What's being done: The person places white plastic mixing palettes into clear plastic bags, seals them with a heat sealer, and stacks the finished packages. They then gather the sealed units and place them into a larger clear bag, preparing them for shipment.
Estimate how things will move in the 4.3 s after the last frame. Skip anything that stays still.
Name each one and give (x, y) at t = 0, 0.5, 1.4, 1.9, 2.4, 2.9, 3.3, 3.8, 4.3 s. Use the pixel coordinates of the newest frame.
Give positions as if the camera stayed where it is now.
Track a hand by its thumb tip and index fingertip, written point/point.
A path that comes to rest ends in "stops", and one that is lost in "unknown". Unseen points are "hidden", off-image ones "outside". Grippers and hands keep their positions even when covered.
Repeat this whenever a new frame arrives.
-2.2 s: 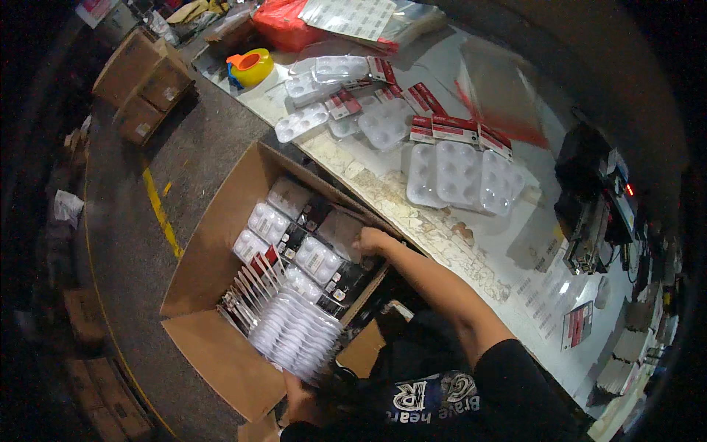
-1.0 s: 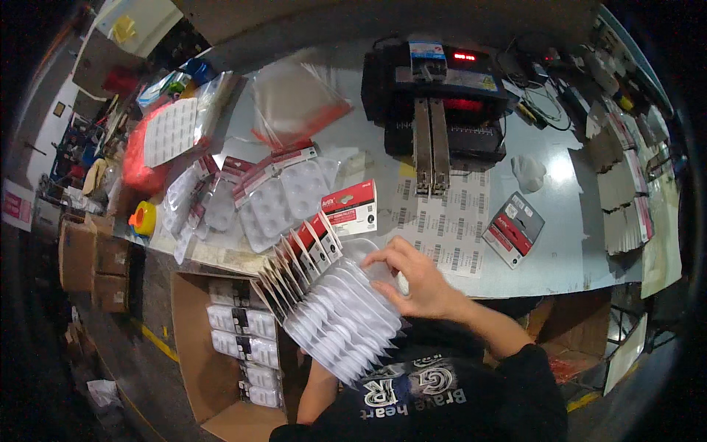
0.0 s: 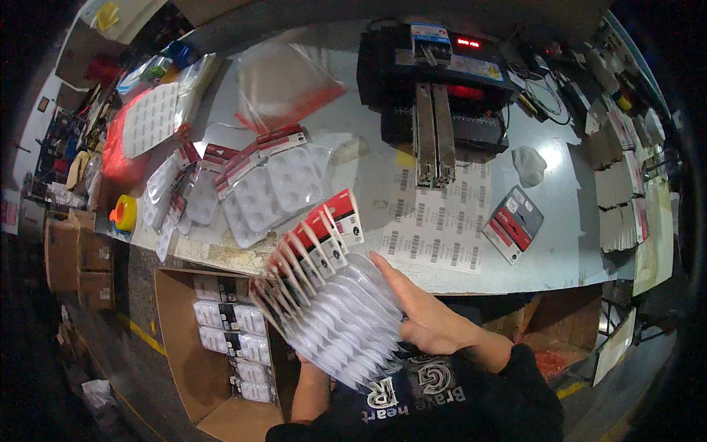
stack of packaged white palettes: (329, 304) (340, 234) (347, 227) (309, 239) (321, 264) (303, 276) (300, 285) (294, 305) (296, 311)
left hand: (321, 348)/(321, 287) (323, 287)/(341, 238) (356, 299)/(358, 248) (318, 275)/(336, 232) (317, 294)/(333, 246) (309, 309)/(321, 260) (311, 317)/(320, 267) (306, 330)/(311, 283) (301, 343)/(301, 301)
right hand: (376, 336)/(381, 254) (385, 310)/(380, 200) (381, 294)/(374, 206) (339, 308)/(342, 227) (340, 348)/(343, 330) (337, 359)/(330, 344) (336, 357)/(335, 320) (342, 367)/(331, 323) (330, 351)/(338, 289)

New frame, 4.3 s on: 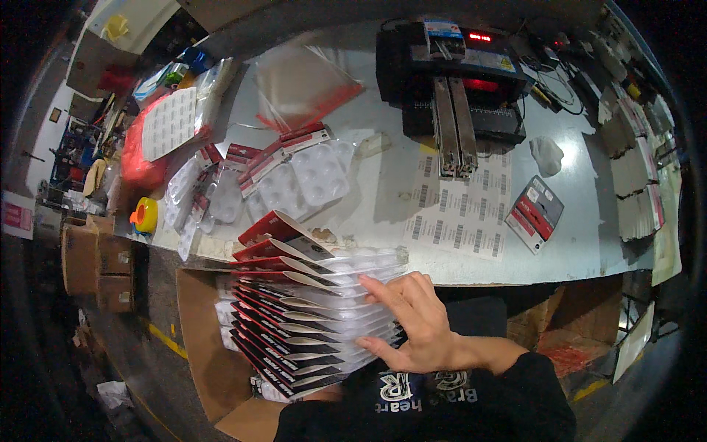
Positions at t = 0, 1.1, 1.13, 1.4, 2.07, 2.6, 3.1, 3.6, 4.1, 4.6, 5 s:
stack of packaged white palettes: (323, 304) (304, 247) (305, 249) (305, 246) (279, 273) (272, 307) (325, 285) (398, 296) (403, 299) (395, 295) (394, 295)
clear plastic bag with red strip: (304, 86) (299, 83) (299, 83) (329, 113) (354, 176) (358, 185) (368, 196) (365, 190) (363, 201) (348, 207) (349, 203)
clear plastic bag with red strip: hidden hidden hidden (311, 94) (344, 137) stops
left hand: (327, 339)/(326, 297) (329, 279)/(330, 251) (329, 281)/(330, 252) (331, 276)/(331, 245) (313, 299)/(299, 253) (307, 342)/(290, 292) (337, 353)/(344, 291) (394, 337)/(362, 264) (403, 351)/(370, 274) (410, 344)/(377, 282) (409, 339)/(368, 282)
right hand: (359, 341)/(368, 276) (335, 122)/(328, 107) (336, 116)/(327, 99) (369, 170)/(360, 143) (369, 239)/(373, 211) (388, 216)/(385, 210) (386, 234)/(387, 229) (395, 223)/(398, 219) (401, 239)/(404, 239) (393, 256)/(396, 249) (377, 275)/(375, 265)

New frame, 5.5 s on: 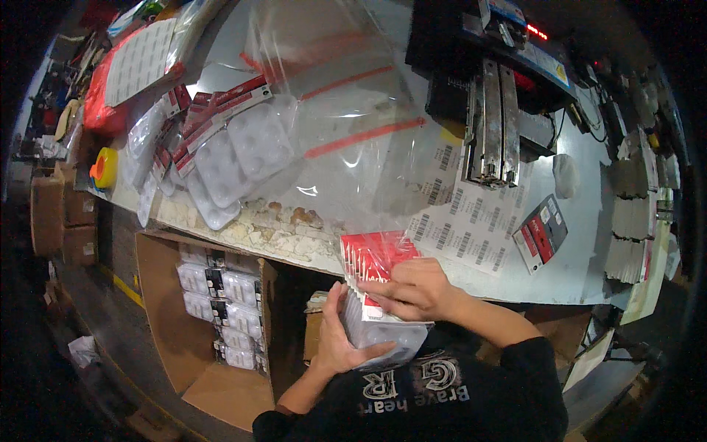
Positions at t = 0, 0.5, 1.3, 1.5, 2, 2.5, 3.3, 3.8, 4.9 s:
stack of packaged white palettes: (381, 301) (383, 301) (366, 302) (378, 311) (382, 304) (408, 306) (523, 252) (558, 223) (452, 192)
clear plastic bag with red strip: (370, 204) (369, 198) (366, 218) (372, 236) (375, 234) (416, 244) (605, 212) (630, 215) (489, 119)
left hand: (391, 347)/(334, 282) (384, 339)/(357, 292) (367, 340)/(305, 281) (377, 348)/(325, 286) (382, 321)/(341, 276) (398, 364)/(363, 286) (480, 345)/(426, 245) (509, 329)/(472, 201) (396, 271)/(363, 211)
right hand: (380, 296)/(365, 282) (435, 264)/(425, 244) (404, 301)/(414, 293) (414, 328)/(421, 326) (400, 337)/(388, 333) (400, 363)/(393, 319) (508, 292)/(495, 250) (545, 298)/(528, 239) (446, 254)/(432, 215)

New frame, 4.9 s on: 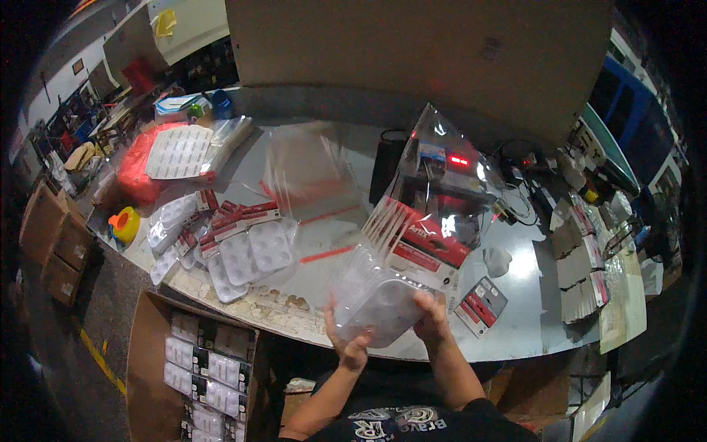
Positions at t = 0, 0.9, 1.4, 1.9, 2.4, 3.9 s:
stack of packaged white palettes: (395, 276) (322, 307) (328, 304) (330, 292) (345, 281) (357, 289)
clear plastic bag with red strip: (414, 227) (327, 299) (323, 303) (320, 295) (342, 293) (363, 302)
left hand: (362, 334)/(338, 298) (331, 348)/(284, 328) (313, 342)/(289, 320) (306, 317)/(320, 316) (341, 310)/(341, 308) (332, 371)/(330, 371)
right hand: (392, 308)/(383, 291) (345, 326)/(371, 286) (305, 371)/(296, 339) (351, 353)/(348, 348) (365, 339)/(359, 314) (345, 377)/(345, 367)

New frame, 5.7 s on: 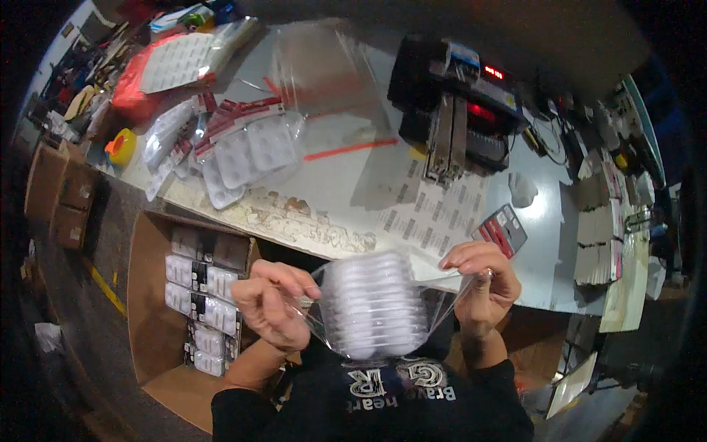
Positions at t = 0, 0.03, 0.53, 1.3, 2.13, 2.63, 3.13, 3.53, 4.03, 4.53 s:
stack of packaged white palettes: (373, 304) (375, 313) (372, 299) (377, 282) (313, 181) stops
clear plastic bag with red strip: (376, 304) (377, 312) (373, 297) (377, 282) (315, 182) stops
sheet of barcode labels: (436, 210) (436, 210) (436, 210) (436, 210) (412, 257) (416, 272) (416, 269) (415, 264) (424, 258) (424, 250)
left hand: (263, 286)/(266, 287) (272, 288)/(275, 291) (299, 274)/(302, 286) (354, 312)/(340, 262) (347, 274)/(335, 283) (402, 215)/(393, 222) (399, 215)/(393, 226) (400, 205)/(390, 204) (402, 200)/(393, 198) (401, 195)/(392, 195)
right hand: (476, 265)/(464, 265) (479, 270)/(463, 272) (445, 271)/(430, 280) (390, 302)/(386, 288) (418, 304)/(417, 291) (425, 221)/(419, 205) (423, 231)/(417, 216) (447, 235)/(446, 225) (446, 223)/(449, 209) (460, 228)/(458, 217)

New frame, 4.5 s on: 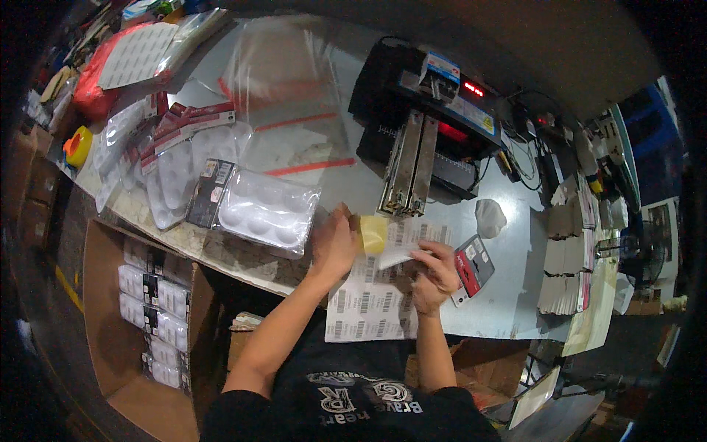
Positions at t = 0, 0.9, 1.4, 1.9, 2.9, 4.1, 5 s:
stack of packaged white palettes: (256, 206) (256, 206) (256, 206) (252, 207) (148, 367) (134, 342) (134, 342)
clear plastic bag with red strip: (260, 207) (260, 207) (260, 207) (252, 207) (148, 367) (134, 342) (134, 342)
sheet of barcode labels: (378, 282) (364, 262) (344, 263) stops
white barcode sticker: (395, 256) (444, 256) (276, 210) (277, 209) hidden hidden hidden
small bunch of packaged white palettes: (190, 155) (190, 155) (190, 155) (190, 155) (190, 155) (195, 153) (191, 195)
left hand: (356, 220)/(347, 219) (381, 281)/(386, 250) (292, 289)/(281, 260) (277, 270)/(268, 258) (147, 363)/(145, 355) (204, 171)/(157, 175) (204, 213)/(179, 191)
right hand: (418, 263)/(417, 252) (461, 255)/(458, 250) (273, 184)/(283, 185) (292, 169)/(308, 154) (325, 286)/(308, 266) (213, 168)/(256, 135) (204, 239)/(211, 207)

